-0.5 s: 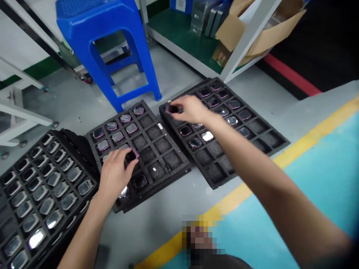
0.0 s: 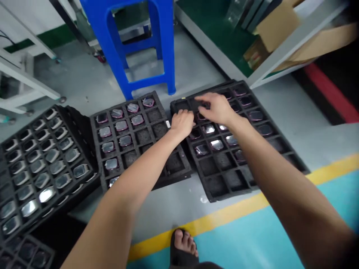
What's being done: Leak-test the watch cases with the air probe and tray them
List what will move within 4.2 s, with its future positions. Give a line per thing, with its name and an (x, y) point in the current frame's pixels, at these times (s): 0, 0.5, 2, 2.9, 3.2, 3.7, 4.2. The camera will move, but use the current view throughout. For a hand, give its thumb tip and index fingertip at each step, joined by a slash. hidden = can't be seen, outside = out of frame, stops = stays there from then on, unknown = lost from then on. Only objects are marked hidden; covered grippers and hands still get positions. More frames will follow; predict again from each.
purple watch case: (149, 102) hidden (197, 99) stops
purple watch case: (137, 120) (136, 117) (182, 103) stops
purple watch case: (133, 108) (133, 108) hidden (223, 158) stops
purple watch case: (125, 140) (125, 140) (122, 139) (209, 162) stops
purple watch case: (133, 175) (133, 175) (133, 175) (133, 175) (133, 175) (129, 171) (239, 175)
purple watch case: (114, 182) (114, 182) (114, 182) (114, 182) (114, 182) (114, 180) (218, 177)
left hand: (192, 122)/(190, 117) (137, 121)/(136, 114) (123, 143)/(128, 140) (209, 167)/(209, 164) (175, 187)/(176, 182) (113, 189)/(121, 177) (219, 186)/(216, 178)

